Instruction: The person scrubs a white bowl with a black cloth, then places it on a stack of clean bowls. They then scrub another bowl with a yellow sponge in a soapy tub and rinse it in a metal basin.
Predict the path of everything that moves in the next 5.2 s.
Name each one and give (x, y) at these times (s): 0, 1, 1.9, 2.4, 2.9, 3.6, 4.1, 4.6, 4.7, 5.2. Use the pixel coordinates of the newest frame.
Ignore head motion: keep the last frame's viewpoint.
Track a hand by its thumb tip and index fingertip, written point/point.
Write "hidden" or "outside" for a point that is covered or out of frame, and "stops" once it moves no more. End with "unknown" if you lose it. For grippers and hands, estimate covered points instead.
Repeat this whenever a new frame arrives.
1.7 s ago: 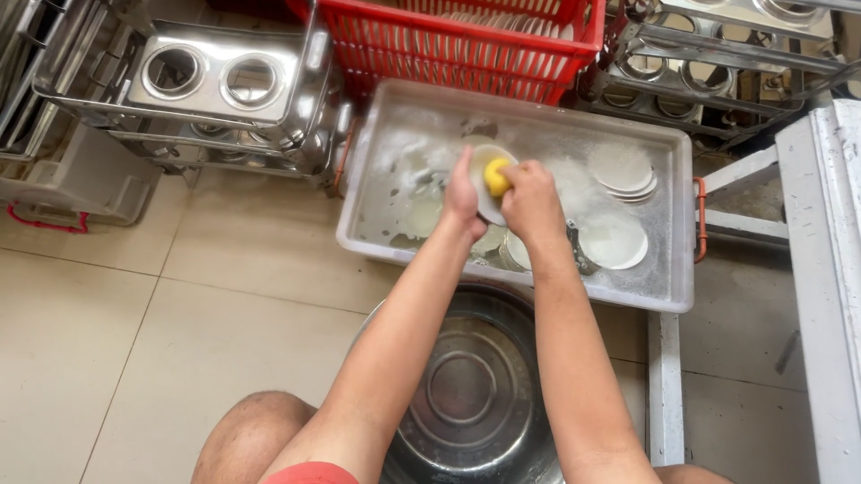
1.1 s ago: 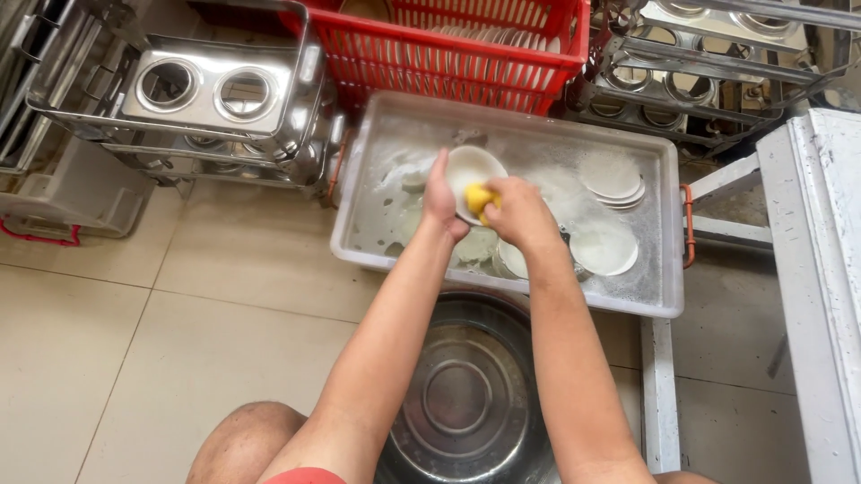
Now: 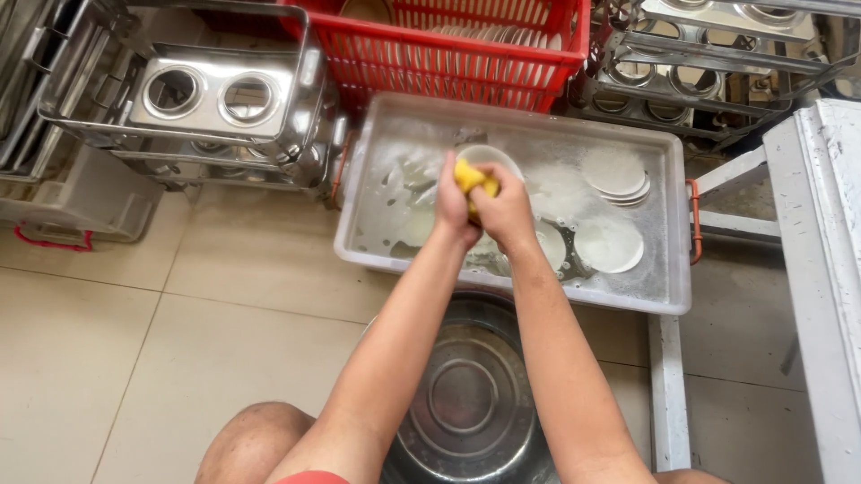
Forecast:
small white bowl: (490, 175) (473, 171) (470, 173) (484, 166) (486, 178) (509, 178) (483, 158) (499, 156) (484, 153) (504, 160)
yellow sponge: (472, 180) (476, 192) (479, 187) (554, 178) (487, 163) (533, 163) (503, 165) (467, 169) (489, 163) (484, 168)
left hand: (450, 150)/(484, 163) (434, 145)/(469, 149) (448, 149)/(487, 160) (445, 140)/(466, 144) (478, 155)/(490, 156) (489, 159)/(505, 164) (452, 145)/(473, 139) (457, 151)/(470, 151) (456, 148)/(471, 145) (469, 152)/(488, 155)
right hand: (473, 188)/(469, 167) (489, 199)/(478, 185) (471, 211)/(471, 177) (575, 156)/(556, 166) (484, 191)/(488, 138) (539, 149)/(545, 146) (512, 183)/(508, 153) (483, 186)/(462, 160) (505, 182)/(495, 147) (496, 187)/(479, 156)

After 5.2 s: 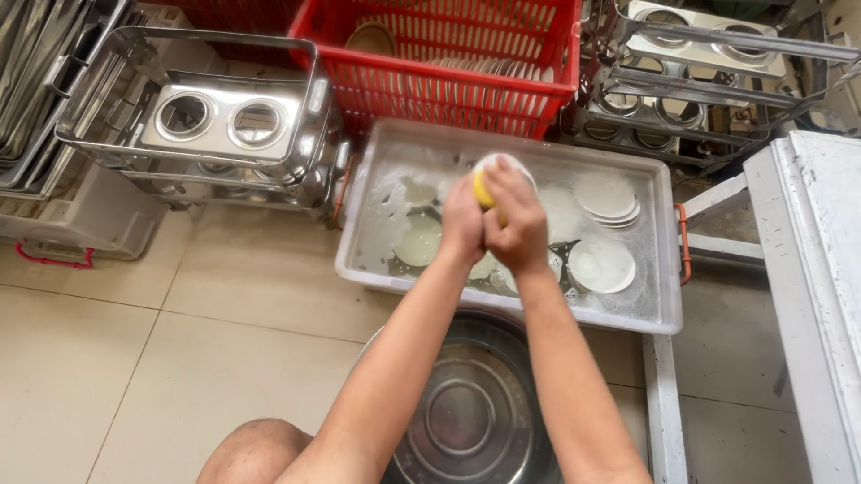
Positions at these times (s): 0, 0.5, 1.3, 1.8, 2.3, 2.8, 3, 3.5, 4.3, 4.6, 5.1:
small white bowl: (503, 181) (500, 188) (480, 192) (466, 201) (492, 205) (482, 198) (460, 190) (463, 201) (474, 198) (485, 194) (469, 194)
yellow sponge: (484, 190) (534, 179) (538, 202) (478, 209) (472, 179) (464, 179) (441, 213) (457, 227) (452, 205) (452, 192) (464, 220)
left hand: (470, 175)/(488, 177) (470, 165)/(485, 167) (445, 178)/(457, 174) (450, 174)/(493, 186) (455, 169)/(489, 168) (444, 167)/(477, 165) (420, 166)/(460, 165) (424, 179)/(463, 173) (427, 173)/(474, 171) (441, 170)/(475, 173) (435, 172)/(466, 165)
right hand: (496, 207)/(480, 179) (540, 190)/(540, 164) (567, 180)/(542, 171) (453, 214)/(476, 215) (461, 205)/(475, 171) (469, 210)/(466, 170) (468, 230)/(442, 212) (477, 233)/(458, 217) (471, 225)/(451, 205) (465, 209)/(448, 190) (484, 227)/(462, 232)

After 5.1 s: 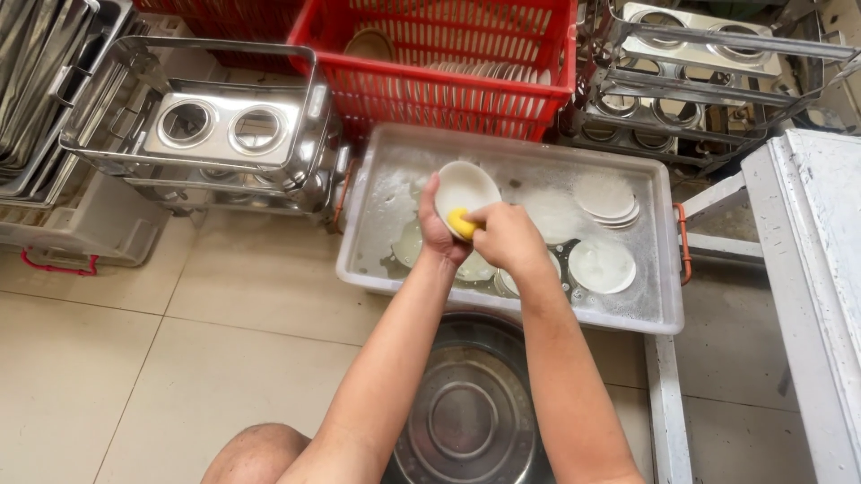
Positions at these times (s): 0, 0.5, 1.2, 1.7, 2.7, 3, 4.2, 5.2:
small white bowl: (467, 198) (470, 199) (467, 209) (446, 217) (471, 421) (459, 452) (467, 435) (474, 441)
yellow sponge: (461, 223) (451, 220) (466, 237) (517, 240) (516, 293) stops
left hand: (432, 176)/(464, 169) (434, 179)/(471, 177) (433, 192)/(468, 191) (404, 203)/(431, 188) (449, 401)/(445, 405) (444, 439)/(442, 442) (439, 435)/(438, 419) (447, 446)/(444, 418)
right hand: (481, 230)/(460, 235) (474, 234)/(451, 219) (467, 235)/(458, 219) (518, 260)/(521, 238) (489, 445)/(491, 423) (477, 463)/(481, 449) outside/(444, 448) outside/(461, 437)

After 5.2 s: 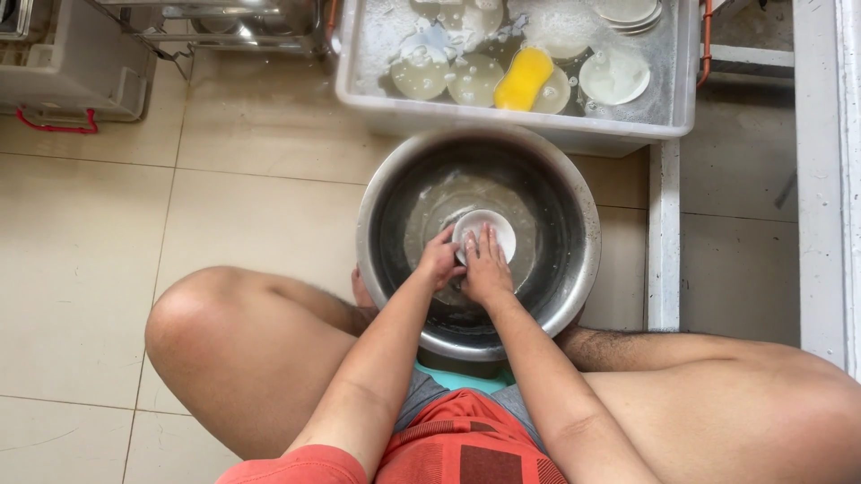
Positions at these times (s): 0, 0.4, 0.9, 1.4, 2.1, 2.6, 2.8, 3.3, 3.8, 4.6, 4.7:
small white bowl: (483, 237) (468, 230) (468, 234) (470, 232) (472, 235) (469, 260) (466, 255) (464, 258) (468, 242) (463, 234) (460, 236)
left hand: (459, 240)/(455, 221) (444, 236)/(441, 218) (445, 238)/(442, 220) (447, 239)/(441, 221) (452, 223)/(449, 226) (449, 244)/(452, 244) (454, 247)/(459, 250) (456, 250)/(462, 244) (453, 247)/(453, 236) (438, 239)/(439, 231) (441, 243)/(438, 235)
right hand: (466, 282)/(471, 235) (474, 272)/(481, 235) (479, 273)/(481, 242) (476, 283)/(478, 243) (481, 234)/(483, 226) (473, 240)/(489, 242) (460, 264)/(466, 238) (460, 270)/(465, 237) (458, 257)/(482, 250) (460, 278)/(449, 245) (461, 284)/(445, 249)

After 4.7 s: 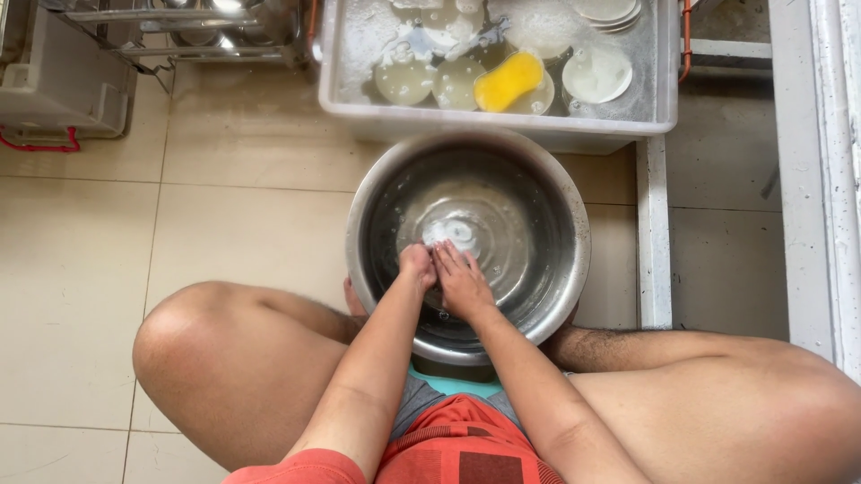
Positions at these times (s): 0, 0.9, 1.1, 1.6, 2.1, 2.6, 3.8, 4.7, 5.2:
left hand: (431, 246)/(428, 238) (424, 247)/(426, 233) (434, 251)/(437, 233) (432, 244)/(436, 234) (436, 243)/(440, 234) (438, 255)/(447, 240) (444, 255)/(452, 244) (437, 249)/(441, 239) (437, 249)/(441, 235)
right hand: (451, 289)/(434, 253) (457, 272)/(476, 239) (460, 261)/(481, 232) (448, 277)/(438, 246) (463, 260)/(482, 247) (446, 280)/(438, 245) (459, 262)/(461, 230) (459, 261)/(447, 239) (450, 248)/(472, 264)

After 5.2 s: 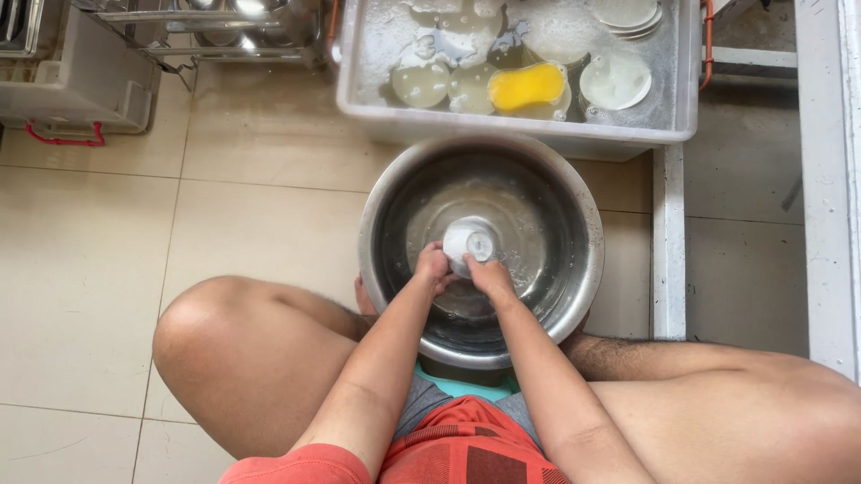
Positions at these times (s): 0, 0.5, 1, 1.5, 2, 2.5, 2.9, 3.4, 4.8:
left hand: (447, 253)/(451, 240) (449, 251)/(448, 240) (456, 243)/(442, 246) (446, 237)/(452, 235) (457, 237)/(456, 235) (451, 236)/(449, 237) (441, 234)/(441, 235) (441, 235)/(441, 234) (453, 240)/(452, 240)
right hand: (460, 253)/(482, 269) (468, 275)/(464, 235) (493, 254)/(493, 240) (447, 278)/(449, 245) (459, 287)/(460, 244) (466, 283)/(474, 236) (468, 282)/(478, 244) (471, 291)/(466, 250) (464, 285)/(473, 241)

